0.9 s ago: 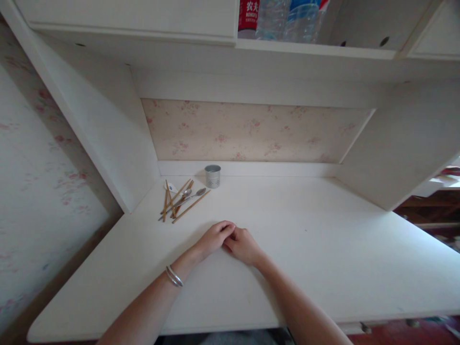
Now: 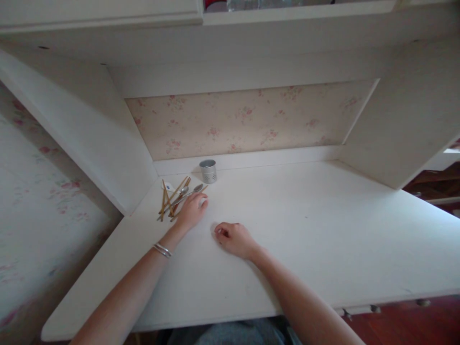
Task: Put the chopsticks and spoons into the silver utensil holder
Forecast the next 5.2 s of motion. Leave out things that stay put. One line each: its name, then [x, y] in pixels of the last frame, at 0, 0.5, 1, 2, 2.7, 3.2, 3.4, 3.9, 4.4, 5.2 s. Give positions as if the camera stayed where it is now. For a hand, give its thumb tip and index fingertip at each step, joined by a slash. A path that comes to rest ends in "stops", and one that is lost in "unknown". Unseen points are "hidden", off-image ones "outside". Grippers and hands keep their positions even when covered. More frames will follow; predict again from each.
silver utensil holder: [208, 172] [208, 172] [208, 172] [207, 171] [233, 191] [240, 209] stops
wooden chopstick: [167, 196] [167, 190] [176, 207] [175, 220] stops
wooden chopstick: [173, 195] [179, 188] [184, 206] [178, 218] stops
wooden chopstick: [180, 196] [185, 201] [190, 207] [184, 218] stops
wooden chopstick: [180, 198] [186, 203] [192, 208] [185, 219] [187, 222] stops
wooden chopstick: [163, 204] [163, 200] [165, 223] [158, 235] stops
wooden chopstick: [190, 203] [190, 203] [197, 226] [194, 231] [198, 233] stops
long metal spoon: [189, 195] [191, 194] [199, 206] [201, 210] stops
long metal spoon: [173, 203] hidden hidden [160, 234] [169, 233] stops
white ceramic spoon: [170, 188] [169, 188] [171, 202] [173, 207] stops
left hand: [207, 200]/[208, 197] [197, 192]/[191, 186] [204, 212]/[200, 202] [204, 225]/[206, 217] [204, 226]/[206, 220] [206, 226]/[207, 218] [206, 226]/[207, 219] [206, 226]/[207, 219] [206, 226]/[207, 219] [184, 210]/[179, 212]
right hand: [219, 234]/[216, 236] [220, 234]/[215, 236] [218, 234]/[214, 236] [206, 173]/[209, 168] [237, 193]/[237, 190] [244, 218]/[242, 209] [254, 212]/[254, 202] [254, 215]/[251, 216] stops

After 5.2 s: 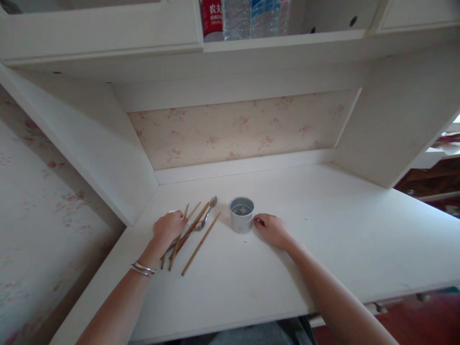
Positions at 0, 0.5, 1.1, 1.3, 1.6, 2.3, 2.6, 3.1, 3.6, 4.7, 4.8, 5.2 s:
wooden chopstick: [180, 230] [180, 219] [229, 174] [235, 182] [239, 189] [240, 187] [239, 188] [233, 190] stops
wooden chopstick: [183, 228] [183, 228] [183, 228] [183, 228] [183, 228] [183, 228] [183, 228] [183, 228] [180, 231] [210, 186] [232, 173] [254, 175]
left hand: [187, 218]/[182, 221] [187, 211]/[185, 215] [227, 164]/[227, 165] [233, 176]/[233, 177] [238, 186]/[238, 187] [239, 185]/[239, 188] [240, 188]/[238, 189] [254, 221]/[235, 200] [250, 227]/[239, 209] stops
right hand: [257, 221]/[253, 222] [257, 222]/[253, 222] [257, 222]/[253, 221] [257, 222]/[253, 221] [257, 222]/[254, 222] [257, 222]/[254, 223] [257, 223]/[253, 223] [267, 203]/[266, 203] [178, 228]/[179, 227] [202, 199]/[210, 182] [221, 190]/[229, 171] [253, 174]/[250, 177]

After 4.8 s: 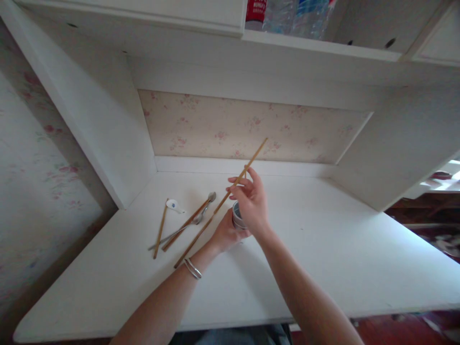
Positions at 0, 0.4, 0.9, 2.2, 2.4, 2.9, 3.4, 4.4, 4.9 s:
wooden chopstick: [244, 172] [264, 177] [249, 188] [248, 194] stops
wooden chopstick: [187, 222] [187, 222] [187, 222] [187, 222] [187, 222] [193, 217] [191, 214] [238, 188] [244, 195]
left hand: [253, 231]/[245, 212] [254, 232]/[244, 211] [254, 233]/[246, 211] [229, 219]/[226, 209] [199, 208]/[198, 209] [199, 216]/[194, 222] [197, 213]/[195, 216] [242, 190]/[240, 190] [245, 200]/[244, 201]
right hand: [234, 187]/[244, 169] [266, 176]/[260, 179] [250, 192]/[246, 194] [244, 227]/[244, 206] stops

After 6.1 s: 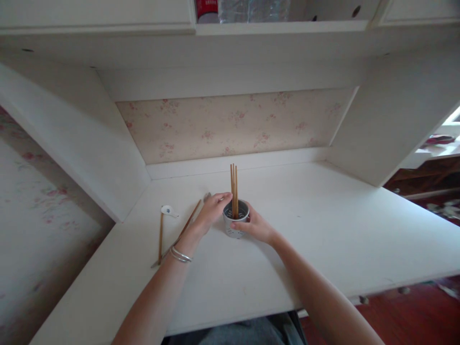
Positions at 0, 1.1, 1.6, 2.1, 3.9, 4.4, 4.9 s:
wooden chopstick: [184, 228] [184, 228] [181, 231] [180, 231] hidden [186, 201] [234, 163]
right hand: [232, 226]/[233, 202] [201, 225]/[196, 220] [176, 230]/[176, 226] [182, 230]/[184, 224] unknown

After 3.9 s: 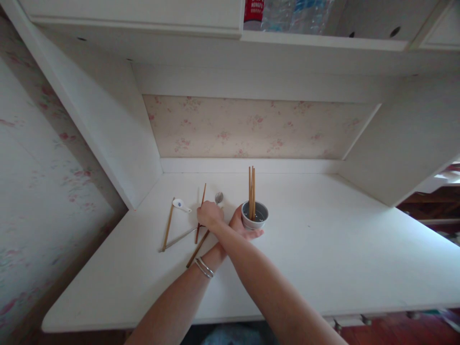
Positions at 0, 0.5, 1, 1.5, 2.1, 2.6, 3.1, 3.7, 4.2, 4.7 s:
wooden chopstick: hidden [201, 196] [260, 165] [266, 185] [259, 191] [260, 192] [268, 192] stops

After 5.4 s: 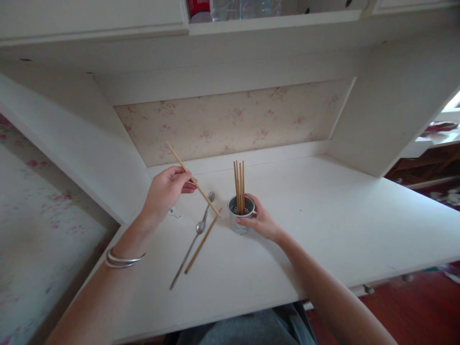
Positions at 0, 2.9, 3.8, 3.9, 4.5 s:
silver utensil holder: [241, 214] [251, 214] [242, 215] stops
wooden chopstick: [194, 180] [223, 192] stops
wooden chopstick: [203, 241] [201, 211] [250, 186] [248, 188] [245, 189]
left hand: [192, 173]/[193, 176] [249, 217]/[245, 208] [253, 227]/[245, 206] [253, 226]/[244, 206] [251, 227]/[241, 204]
right hand: [239, 221]/[243, 196] [201, 213]/[201, 216] [251, 184]/[248, 185] [249, 186]/[247, 191] [248, 193]/[245, 191]

